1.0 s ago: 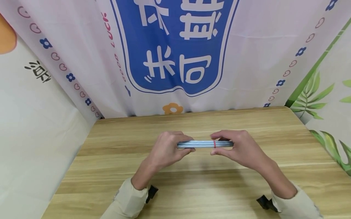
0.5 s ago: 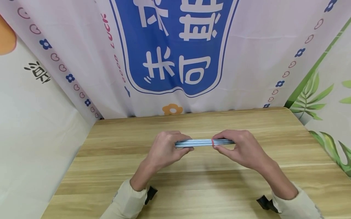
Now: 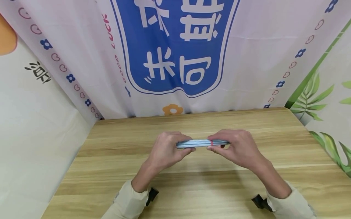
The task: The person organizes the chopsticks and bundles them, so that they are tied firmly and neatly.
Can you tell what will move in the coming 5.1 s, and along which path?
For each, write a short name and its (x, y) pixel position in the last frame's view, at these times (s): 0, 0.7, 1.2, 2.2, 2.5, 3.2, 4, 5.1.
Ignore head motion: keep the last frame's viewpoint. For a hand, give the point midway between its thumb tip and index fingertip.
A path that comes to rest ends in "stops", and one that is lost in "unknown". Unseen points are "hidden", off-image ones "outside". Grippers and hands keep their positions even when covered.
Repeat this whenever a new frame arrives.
bundle of light blue chopsticks: (202, 144) (202, 143) (201, 143) (203, 140) (202, 142) (202, 146) (200, 149) (200, 155)
red rubber band: (212, 143) (210, 142) (209, 143) (204, 140) (202, 142) (203, 145) (200, 149) (200, 155)
left hand: (189, 146) (188, 145) (188, 145) (184, 144) (182, 145) (178, 147) (175, 150) (178, 156)
right hand: (204, 144) (206, 144) (203, 144) (212, 141) (213, 143) (213, 147) (219, 151) (215, 156)

